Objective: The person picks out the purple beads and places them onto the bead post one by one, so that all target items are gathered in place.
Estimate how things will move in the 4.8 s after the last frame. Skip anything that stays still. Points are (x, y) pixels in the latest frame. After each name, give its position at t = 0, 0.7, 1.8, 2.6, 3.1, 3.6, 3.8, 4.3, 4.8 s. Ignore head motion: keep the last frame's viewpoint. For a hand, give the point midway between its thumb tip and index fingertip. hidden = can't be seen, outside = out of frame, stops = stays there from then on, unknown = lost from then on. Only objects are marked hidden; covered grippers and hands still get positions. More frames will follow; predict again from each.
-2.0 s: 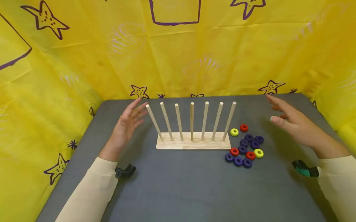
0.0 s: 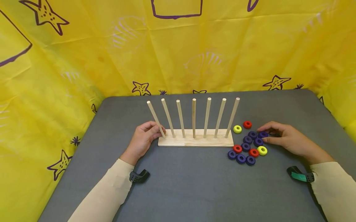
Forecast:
purple ring bead: (263, 134) (261, 127) (250, 105) (225, 97) (214, 98) (210, 100) (211, 100) (210, 98) (204, 136)
right hand: (260, 135) (259, 128) (250, 109) (220, 99) (211, 101) (208, 102) (207, 102) (205, 102) (208, 100)

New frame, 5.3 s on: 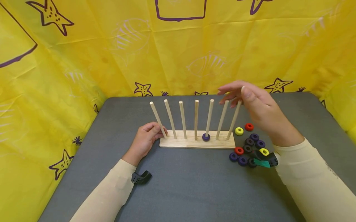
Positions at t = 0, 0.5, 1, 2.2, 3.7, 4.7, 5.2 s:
purple ring bead: (260, 144) (260, 144) (260, 144) (260, 144) (265, 135) (265, 134) (265, 132)
right hand: (229, 90) (245, 89) (258, 95) (261, 124) (260, 136) (262, 135) (261, 133)

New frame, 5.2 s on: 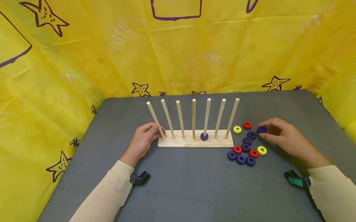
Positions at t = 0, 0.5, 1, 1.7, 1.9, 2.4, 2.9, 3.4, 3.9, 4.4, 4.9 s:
purple ring bead: (262, 130) (265, 126) (263, 125) (258, 123) (255, 121) (248, 111) (235, 103) (224, 96) (216, 98) (212, 100) (210, 100)
right hand: (259, 131) (262, 128) (260, 128) (256, 128) (250, 123) (247, 115) (232, 108) (222, 100) (213, 101) (209, 103) (207, 103)

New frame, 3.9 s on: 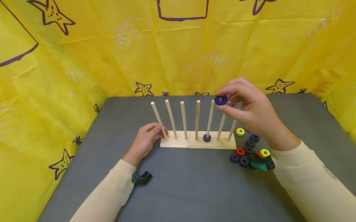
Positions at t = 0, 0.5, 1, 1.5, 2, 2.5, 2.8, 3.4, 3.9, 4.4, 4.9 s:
purple ring bead: (221, 100) (217, 102) (215, 101) (214, 100) (211, 116) (208, 135) stops
right hand: (218, 103) (214, 104) (212, 104) (211, 103) (210, 104) (215, 99) (228, 91) (242, 92) (256, 98) (263, 109) (264, 119)

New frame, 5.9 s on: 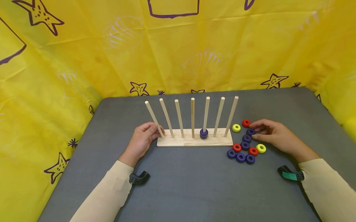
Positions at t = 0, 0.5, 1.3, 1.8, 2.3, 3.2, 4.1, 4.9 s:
purple ring bead: (251, 132) (251, 131) (254, 129) (256, 125) (259, 119) (248, 113) (237, 98) (218, 98)
right hand: (251, 132) (251, 133) (252, 130) (253, 126) (256, 122) (246, 119) (232, 102) (216, 101)

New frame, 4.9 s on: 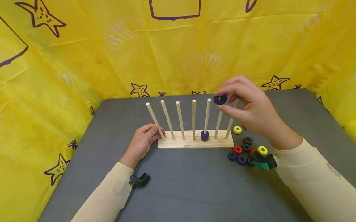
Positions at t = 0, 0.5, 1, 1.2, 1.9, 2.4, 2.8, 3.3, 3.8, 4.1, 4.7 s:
purple ring bead: (220, 99) (212, 102) (210, 101) (210, 100) (205, 131) stops
right hand: (217, 102) (209, 105) (207, 104) (206, 103) (204, 105) (209, 101) (218, 94) (228, 94) (240, 99) (246, 102) (253, 114)

